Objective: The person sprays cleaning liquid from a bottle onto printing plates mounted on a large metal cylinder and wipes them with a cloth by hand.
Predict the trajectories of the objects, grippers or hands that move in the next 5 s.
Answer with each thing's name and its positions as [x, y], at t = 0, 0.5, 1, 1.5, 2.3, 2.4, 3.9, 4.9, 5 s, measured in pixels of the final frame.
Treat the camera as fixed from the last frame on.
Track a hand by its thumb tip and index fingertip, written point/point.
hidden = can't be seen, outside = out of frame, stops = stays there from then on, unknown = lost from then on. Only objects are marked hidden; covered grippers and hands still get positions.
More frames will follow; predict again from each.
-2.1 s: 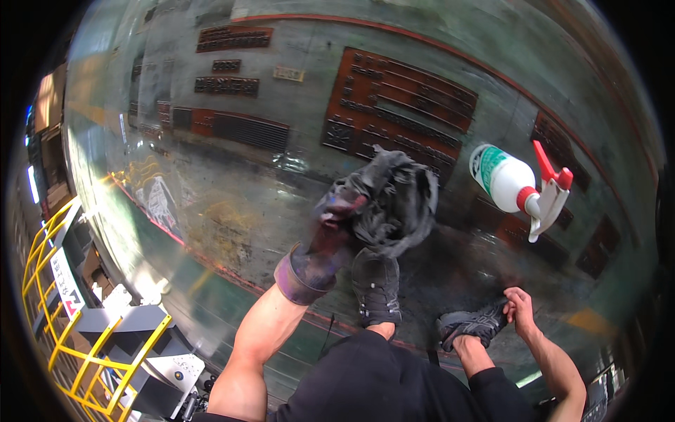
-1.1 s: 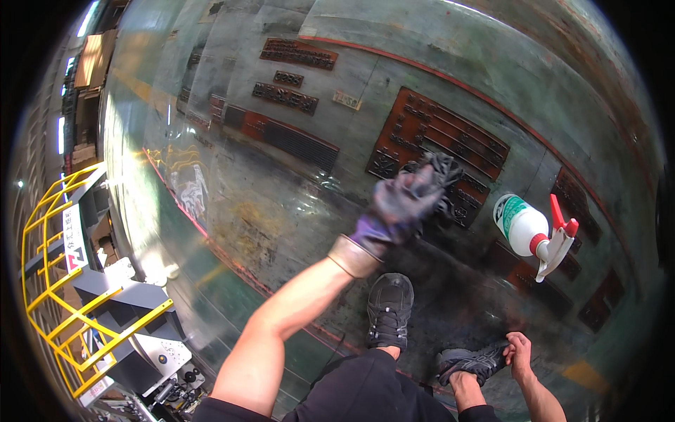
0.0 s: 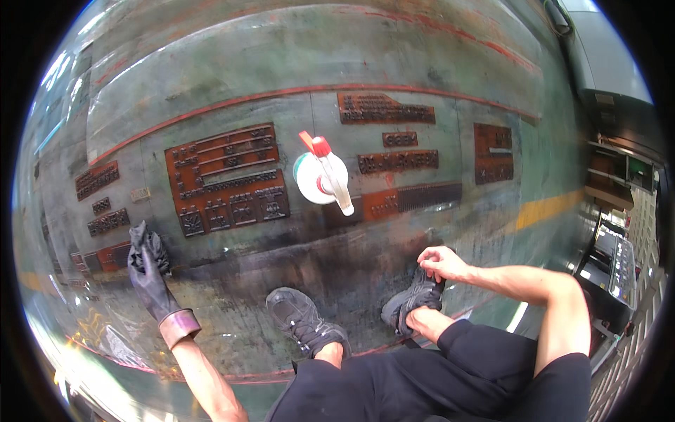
dark grey cloth: [150, 249] [144, 218] [207, 287] [349, 361] [252, 343] [249, 346] [208, 327] [193, 313] [192, 311]
white spray bottle with red trigger and green label: [319, 177] [319, 177] [319, 177] [319, 177] [320, 177] [314, 182] [169, 284] [146, 283] [157, 275]
left hand: [144, 245]/[138, 228] [119, 266]/[119, 222] [176, 291]/[177, 259] [356, 370]/[334, 354] [249, 350]/[243, 323] [246, 352]/[240, 323] [201, 324]/[210, 306] [187, 312]/[195, 294] [186, 311]/[193, 294]
right hand: [422, 265]/[419, 264] [462, 283]/[443, 271] [381, 281]/[354, 268] [422, 284]/[408, 258] [325, 177]/[327, 124] [319, 178]/[321, 127] [163, 273]/[158, 270] [141, 267]/[132, 261] [148, 253]/[141, 248]

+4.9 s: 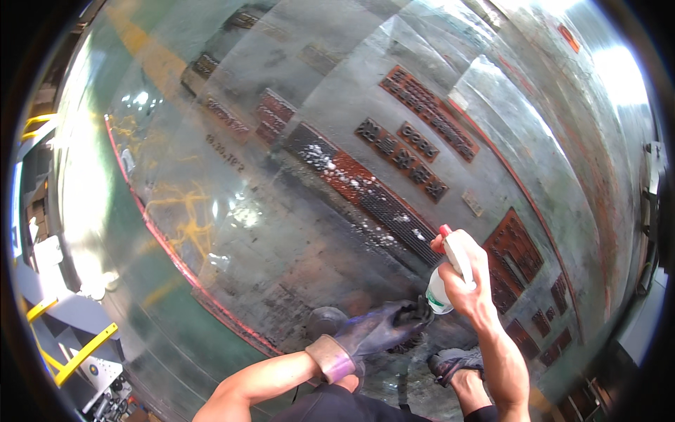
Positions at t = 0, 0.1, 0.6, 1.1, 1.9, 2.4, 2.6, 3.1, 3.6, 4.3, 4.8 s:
dark grey cloth: [409, 323] [409, 321] [415, 316] [415, 311] [364, 278] [313, 135] [428, 235] [427, 232] [432, 238] [429, 242] [364, 179]
white spray bottle with red trigger and green label: [444, 285] [461, 291] [465, 281] [479, 271] [436, 274] [502, 228] [500, 227] [503, 233] [499, 235] [502, 235] [496, 242]
left hand: [421, 325]/[418, 308] [419, 323]/[416, 306] [423, 318]/[417, 299] [421, 316]/[421, 300] [365, 282]/[360, 260] [339, 149]/[329, 137] [416, 250]/[425, 230] [419, 247]/[426, 229] [424, 252]/[431, 240] [414, 246]/[416, 232] [351, 185]/[352, 172]
right hand: [445, 265]/[437, 248] [458, 261]/[452, 248] [463, 253]/[458, 240] [487, 232]/[485, 226] [434, 272]/[424, 253] [522, 221]/[534, 187] [524, 219]/[536, 180] [530, 227]/[540, 194] [521, 224]/[536, 187] [532, 223]/[552, 188] [516, 240]/[526, 210]

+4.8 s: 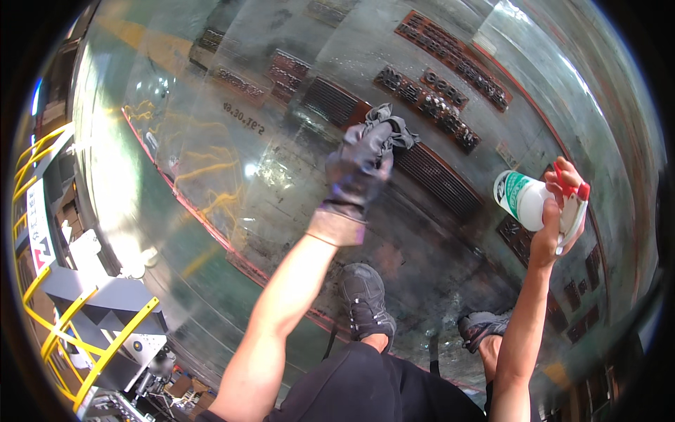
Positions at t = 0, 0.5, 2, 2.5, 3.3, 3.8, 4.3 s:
dark grey cloth: [388, 130] [344, 109] [397, 66] [405, 76] [503, 165] [435, 100] [427, 52]
white spray bottle with red trigger and green label: [530, 203] [530, 201] [525, 195] [531, 193] [536, 211] [533, 216] [533, 208]
left hand: [375, 137]/[374, 123] [344, 115]/[350, 92] [413, 75]/[404, 65] [429, 107]/[424, 94] [496, 182]/[503, 164] [435, 116]/[430, 92] [433, 68]/[420, 66]
right hand: [552, 202]/[563, 169] [547, 195]/[557, 162] [547, 187]/[560, 157] [558, 188]/[573, 162] [555, 201]/[571, 175] [552, 212]/[570, 189] [550, 199]/[568, 173]

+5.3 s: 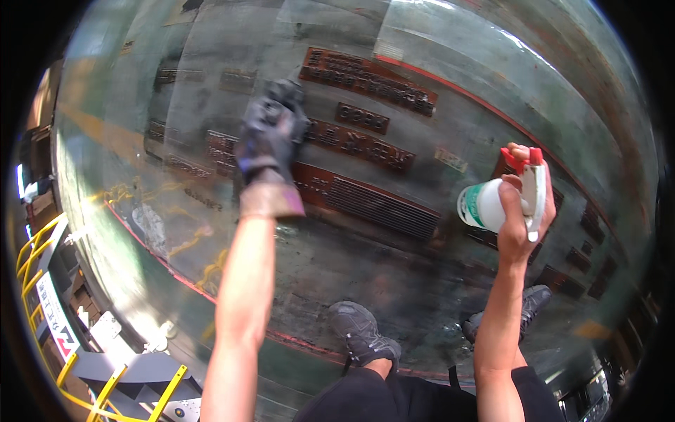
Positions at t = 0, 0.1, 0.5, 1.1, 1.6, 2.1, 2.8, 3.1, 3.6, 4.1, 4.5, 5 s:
dark grey cloth: [285, 103] [337, 130] [304, 96] [317, 64] [347, 70] [335, 71] [340, 73] [464, 126] [404, 88] [383, 83] [327, 60] [318, 62]
white spray bottle with red trigger and green label: [493, 206] [496, 208] [490, 211] [489, 213] [496, 211] [489, 213] [499, 214] [501, 218] [500, 222] [492, 237] [500, 242] [500, 237]
left hand: [303, 113]/[289, 108] [336, 149]/[326, 133] [299, 108]/[285, 104] [303, 57]/[291, 62] [339, 86]/[327, 68] [318, 68]/[313, 63] [339, 74]/[323, 65] [465, 138]/[452, 121] [415, 107]/[403, 96] [399, 94]/[388, 89] [343, 64]/[335, 54] [325, 64]/[320, 54]
right hand: [510, 186]/[521, 148] [512, 191]/[521, 155] [507, 194]/[519, 160] [499, 199]/[505, 169] [516, 200]/[525, 164] [477, 173]/[468, 158] [511, 196]/[511, 155] [521, 199]/[528, 164] [527, 210]/[538, 176] [507, 245]/[523, 222] [516, 252]/[535, 232] [521, 242]/[536, 221]

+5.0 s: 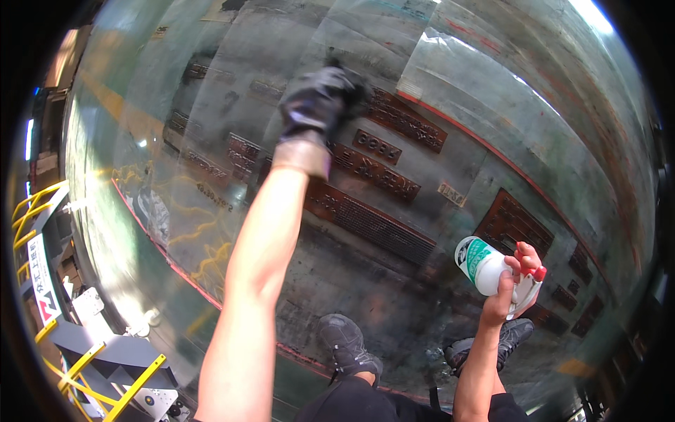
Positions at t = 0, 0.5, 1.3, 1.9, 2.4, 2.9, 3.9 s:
dark grey cloth: [344, 87] [425, 169] [403, 208] [349, 210] [338, 199] [418, 257] [409, 224]
white spray bottle with red trigger and green label: [489, 268] [491, 268] [480, 267] [486, 261] stops
left hand: [351, 90]/[347, 79] [415, 184]/[414, 160] [382, 215]/[384, 192] [338, 220]/[337, 202] [333, 220]/[326, 201] [410, 257]/[411, 246] [403, 250]/[401, 224]
right hand: [508, 274]/[524, 257] [508, 270]/[524, 252] [497, 267]/[507, 252] [505, 258]/[516, 239] [501, 258]/[512, 239] [504, 248]/[519, 227] [504, 249]/[518, 229]

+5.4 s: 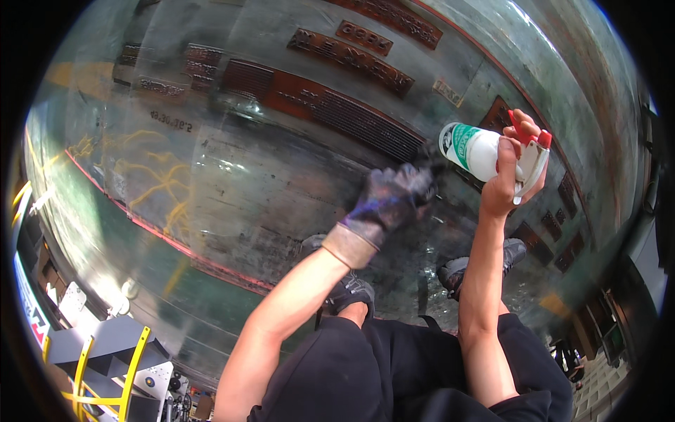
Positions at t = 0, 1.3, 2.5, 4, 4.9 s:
dark grey cloth: [424, 174] [263, 81] [315, 119] [327, 160] [427, 196]
left hand: [424, 204]/[427, 180] [267, 94]/[253, 59] [325, 146]/[319, 108] [335, 189]/[335, 159] [441, 239]/[449, 223]
right hand: [509, 139]/[524, 119] [508, 153]/[524, 133] [499, 150]/[512, 131] [497, 144]/[511, 123] [502, 137]/[513, 113]

